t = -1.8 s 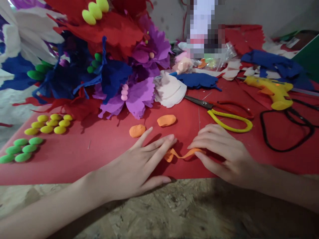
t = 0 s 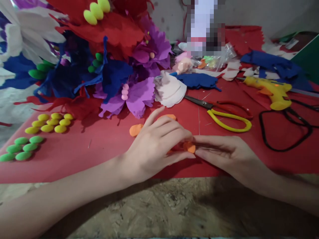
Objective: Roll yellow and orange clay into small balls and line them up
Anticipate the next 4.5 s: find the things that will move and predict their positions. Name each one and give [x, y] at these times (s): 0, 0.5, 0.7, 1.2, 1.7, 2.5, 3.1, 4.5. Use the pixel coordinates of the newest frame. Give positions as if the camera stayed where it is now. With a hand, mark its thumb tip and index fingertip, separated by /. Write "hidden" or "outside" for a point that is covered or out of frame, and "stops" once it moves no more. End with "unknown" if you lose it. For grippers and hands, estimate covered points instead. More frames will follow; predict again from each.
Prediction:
small orange clay piece: [186, 145] [169, 158] stops
left hand: [197, 154]/[188, 143] [172, 132]/[176, 133] [159, 142]/[173, 138] [203, 181]/[182, 135] [170, 147]/[174, 115] [133, 127]/[151, 116] [151, 162]/[160, 144] [243, 93]/[244, 87]
right hand: [192, 154]/[183, 144] [198, 146]/[182, 143] [199, 161]/[178, 152] [211, 156]/[190, 143] [211, 154]/[190, 141] [197, 160]/[187, 136] [197, 176]/[190, 135] [156, 129]/[134, 79]

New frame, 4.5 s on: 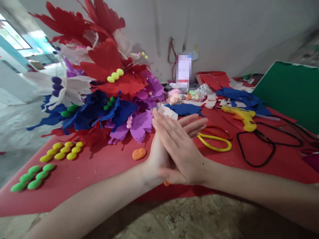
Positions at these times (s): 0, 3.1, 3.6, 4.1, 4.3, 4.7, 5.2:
small orange clay piece: hidden hidden hidden [170, 152] [174, 151] [173, 145] [184, 149]
left hand: [208, 127]/[213, 121] [183, 142]/[183, 126] unknown

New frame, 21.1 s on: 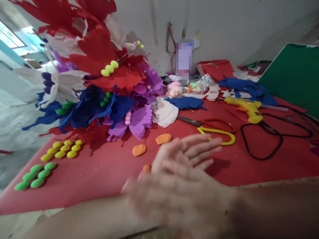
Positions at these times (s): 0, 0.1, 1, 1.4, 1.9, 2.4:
small orange clay piece: hidden hidden [173, 163] [164, 164] [158, 164] [158, 164]
right hand: [179, 157]/[144, 144] [185, 158]/[149, 133] [169, 173]/[169, 151] [164, 167]/[161, 159] [160, 169]/[157, 159] [186, 171]/[183, 161]

